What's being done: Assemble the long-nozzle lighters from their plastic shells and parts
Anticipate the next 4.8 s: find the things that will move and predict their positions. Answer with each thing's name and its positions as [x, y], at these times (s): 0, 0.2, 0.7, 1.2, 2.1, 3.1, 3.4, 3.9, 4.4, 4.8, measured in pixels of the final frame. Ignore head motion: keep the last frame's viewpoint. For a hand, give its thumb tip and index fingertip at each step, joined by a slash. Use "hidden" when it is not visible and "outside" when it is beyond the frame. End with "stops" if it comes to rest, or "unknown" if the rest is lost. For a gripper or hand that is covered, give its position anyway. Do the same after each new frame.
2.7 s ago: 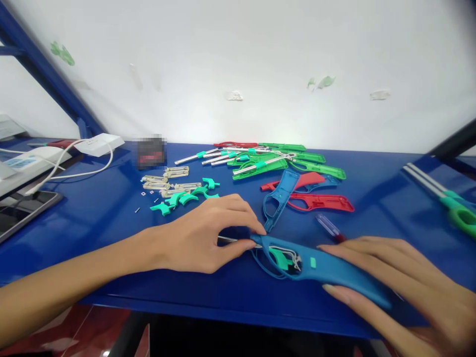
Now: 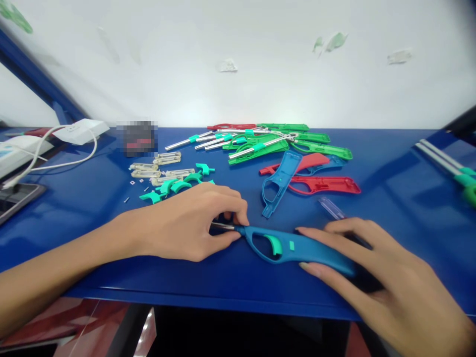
blue long-nozzle lighter: [283, 246] [282, 245] [284, 243] [285, 243] [284, 251] [279, 261] [283, 263] [276, 251] [279, 243] [281, 250]
left hand: [235, 232]/[240, 233] [234, 231]/[242, 235] [243, 230]/[241, 231] [249, 242]/[262, 227] [265, 254]/[262, 236] [263, 253]/[275, 240] [273, 267]/[278, 228] [269, 257]/[263, 235] [262, 243]/[269, 228] [264, 247]/[266, 241]
right hand: [312, 266]/[300, 235] [310, 267]/[299, 232] [313, 269]/[300, 227] [317, 268]/[297, 230] [327, 269]/[315, 245] [324, 284]/[308, 249] [352, 293]/[323, 259] [324, 284]/[307, 246] [316, 270]/[309, 247] [322, 275]/[305, 252]

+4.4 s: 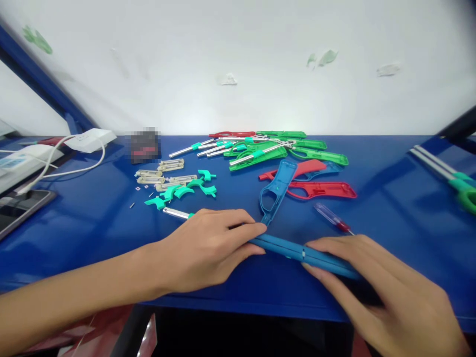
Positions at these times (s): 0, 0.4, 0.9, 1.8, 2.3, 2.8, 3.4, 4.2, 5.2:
blue long-nozzle lighter: [278, 247] [280, 253] [279, 253] [287, 247] [306, 249] [310, 241] [298, 251] [287, 267] [284, 271]
left hand: [262, 247]/[268, 232] [263, 250]/[265, 244] [262, 249]/[270, 240] [269, 252]/[274, 219] [261, 241]/[265, 220] [261, 232]/[262, 220] [268, 252]/[264, 232] [265, 259]/[270, 251] [276, 273]/[279, 261]
right hand: [315, 273]/[307, 250] [320, 278]/[304, 255] [315, 272]/[301, 255] [331, 273]/[314, 251] unknown

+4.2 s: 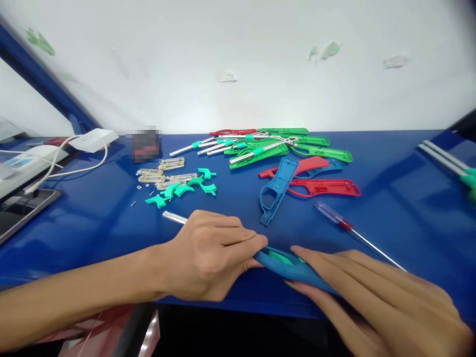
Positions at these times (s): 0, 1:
left hand: [263, 258]/[269, 250] [273, 273]/[278, 260]
right hand: [314, 274]/[297, 261] [290, 277]/[279, 261]

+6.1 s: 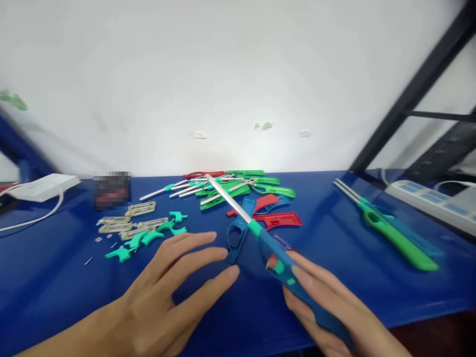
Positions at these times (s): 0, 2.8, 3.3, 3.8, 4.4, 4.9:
blue long-nozzle lighter: [286, 265] [251, 259] [251, 259] [251, 259] [244, 262] [249, 264]
screwdriver with purple and red handle: [287, 246] hidden hidden hidden [325, 205] [314, 213]
left hand: [197, 278]/[233, 274] [108, 245]/[122, 245] [108, 240]/[120, 243] [250, 240]/[246, 242] [284, 232]/[285, 236] [281, 235]/[285, 238]

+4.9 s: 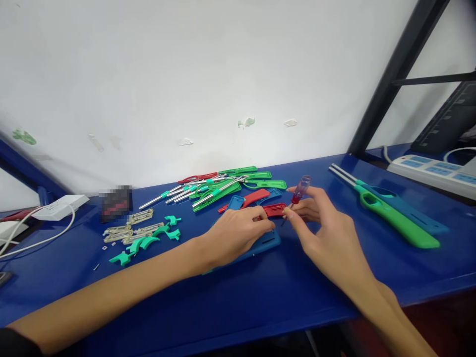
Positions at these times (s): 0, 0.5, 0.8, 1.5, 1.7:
blue long-nozzle lighter: [239, 259] [244, 257] [245, 258] [262, 243] [262, 244]
left hand: [265, 228]/[272, 230] [259, 230]/[271, 233] [259, 231]/[276, 232] [276, 249]/[271, 236] [276, 250]/[271, 234]

